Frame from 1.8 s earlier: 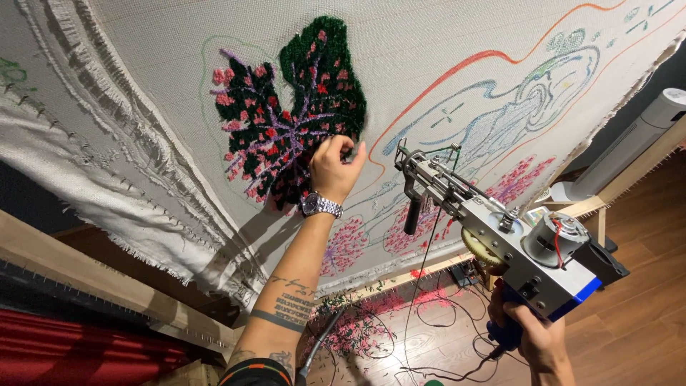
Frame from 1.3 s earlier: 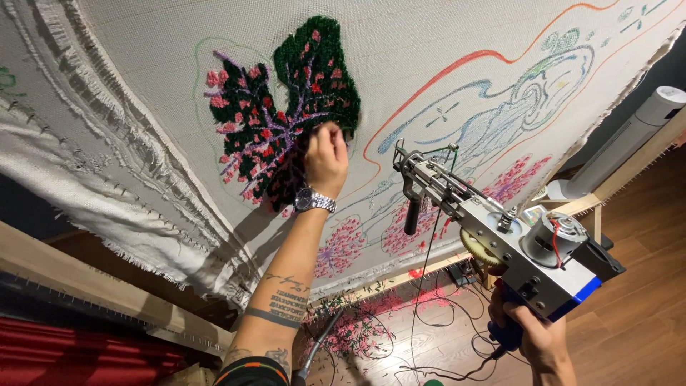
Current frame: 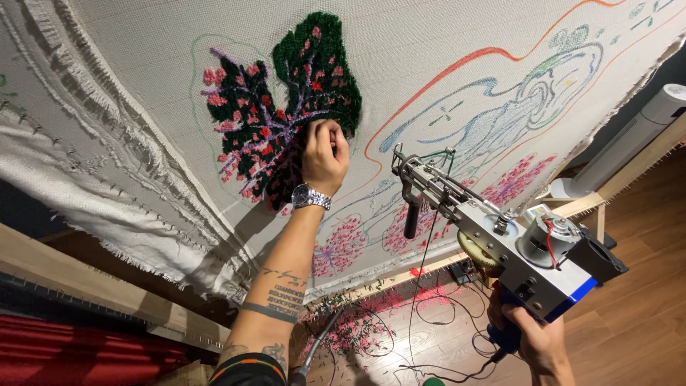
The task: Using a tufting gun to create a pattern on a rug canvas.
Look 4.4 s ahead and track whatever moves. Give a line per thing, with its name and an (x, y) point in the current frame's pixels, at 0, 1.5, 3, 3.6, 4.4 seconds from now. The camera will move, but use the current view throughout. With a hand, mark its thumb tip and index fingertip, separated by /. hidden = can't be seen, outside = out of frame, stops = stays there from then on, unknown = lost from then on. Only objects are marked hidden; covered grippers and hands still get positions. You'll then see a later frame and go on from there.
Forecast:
left hand: (339, 130)/(336, 124) (351, 134)/(345, 127) (350, 134)/(343, 126) (357, 135)/(354, 115) (352, 144)/(347, 114)

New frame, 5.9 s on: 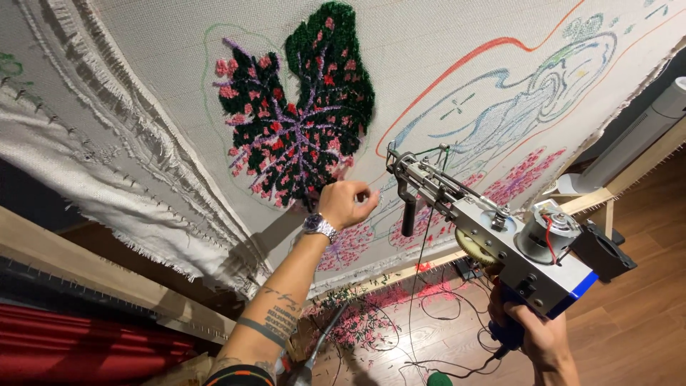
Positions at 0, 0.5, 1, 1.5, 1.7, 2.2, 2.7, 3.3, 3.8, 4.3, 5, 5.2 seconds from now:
silver and blue tufting gun: (494, 238) (485, 225) (467, 214) (458, 208) (448, 203) (401, 203) (397, 198) (405, 199) (447, 210) (482, 233) (456, 213) (442, 205)
left hand: (377, 194)/(367, 198) (424, 208)/(425, 204) (412, 198)/(414, 203) (408, 198)/(404, 201) (401, 191)/(399, 193) (351, 165)/(323, 152) (342, 164)/(323, 167) (345, 159)/(328, 163) (397, 193)/(395, 184) (415, 207)/(415, 206) (411, 204)/(409, 205) (404, 197)/(401, 197)
right hand: (508, 309)/(499, 279) (504, 294)/(491, 266) (486, 282)/(470, 252) (474, 273)/(464, 246) (465, 267)/(452, 240) (410, 244)/(416, 221) (405, 251)/(409, 237) (414, 254)/(417, 235) (462, 275)/(463, 259) (500, 301)/(497, 278) (477, 276)/(473, 259) (464, 268)/(464, 252)

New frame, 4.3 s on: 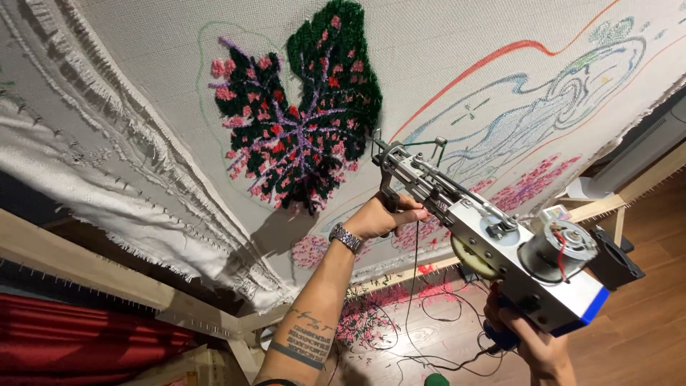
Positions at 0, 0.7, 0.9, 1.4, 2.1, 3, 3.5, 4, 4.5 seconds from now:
silver and blue tufting gun: (491, 244) (465, 222) (450, 212) (414, 209) (423, 215) (488, 242) (467, 229) (445, 212) (418, 210)
left hand: (421, 213)/(422, 213) (417, 210)/(415, 210) (410, 201)/(407, 201) (380, 179)/(376, 177) (383, 178)/(365, 164) (425, 209)/(419, 211) (419, 210)/(411, 214) (405, 194)/(399, 194) (382, 182)/(372, 177)
right hand: (507, 317)/(505, 291) (483, 290)/(480, 271) (470, 280)/(470, 263) (417, 270)/(420, 253) (423, 274)/(425, 256) (501, 314)/(497, 296) (481, 297)/(477, 282) (460, 279)/(454, 256) (424, 273)/(430, 258)

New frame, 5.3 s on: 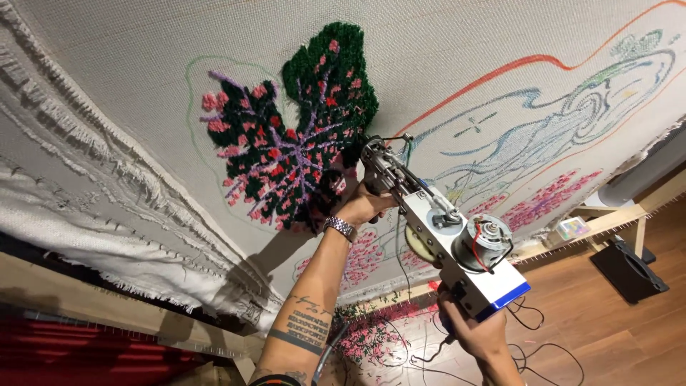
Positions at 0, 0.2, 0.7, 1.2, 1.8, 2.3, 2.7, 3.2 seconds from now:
silver and blue tufting gun: (441, 234) (459, 240) (503, 263) (518, 272) (508, 272) (503, 275) (508, 276) (523, 271)
left hand: (400, 197)/(387, 198) (407, 213)/(402, 214) (432, 233)/(428, 228) (368, 160)/(358, 138) (351, 158)/(349, 152) (359, 157)/(359, 152) (372, 158)/(364, 154) (386, 161)/(388, 139)
right hand: (446, 304)/(449, 287) (468, 308)/(465, 294) (516, 339)/(510, 319) (528, 351)/(522, 319) (525, 354)/(521, 327) (521, 357)/(512, 323) (526, 361)/(517, 327) (555, 354)/(540, 321)

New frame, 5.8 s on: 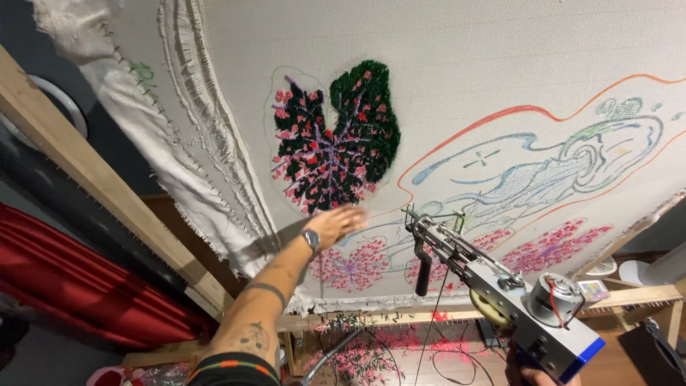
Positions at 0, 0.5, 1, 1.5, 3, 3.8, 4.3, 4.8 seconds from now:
silver and blue tufting gun: hidden (497, 278) (514, 277) (524, 279) (469, 261) (444, 237) (426, 239) (427, 240)
left hand: (345, 234)/(369, 224) (415, 271)/(411, 245) (431, 263)/(436, 263) (441, 268)/(439, 270) (421, 226)/(425, 230) (406, 211)/(408, 212) (381, 204)/(365, 204) (383, 203)/(364, 203)

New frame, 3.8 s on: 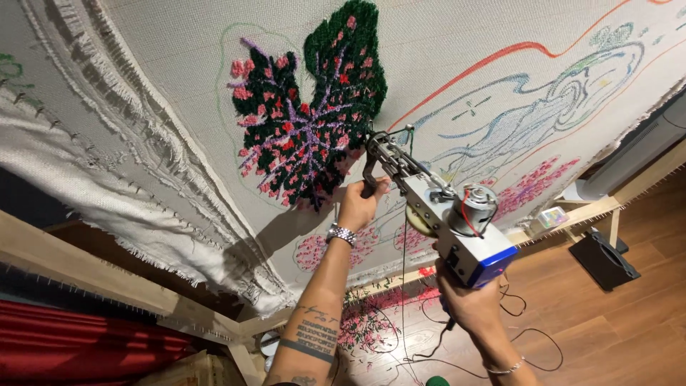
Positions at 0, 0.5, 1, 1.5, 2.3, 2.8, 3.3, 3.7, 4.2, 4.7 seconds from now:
silver and blue tufting gun: (436, 207) (416, 212) (418, 213) (438, 219) (480, 237) (455, 222) (412, 212) (411, 213) (416, 211) (426, 209)
left hand: (387, 184)/(388, 183) (359, 181)/(339, 183) (360, 179)/(338, 182) (376, 188)/(375, 180) (421, 219)/(420, 221) (414, 210)/(409, 211) (372, 188)/(366, 189) (361, 181)/(362, 174) (370, 169)/(361, 178) (374, 170)/(366, 175)
right hand: (437, 269)/(441, 252) (413, 271)/(411, 258) (417, 274)/(420, 257) (438, 281)/(438, 271) (490, 303)/(489, 292) (466, 284)/(464, 275) (416, 268)/(422, 251) (413, 267)/(417, 253) (419, 267)/(421, 253) (426, 270)/(428, 261)

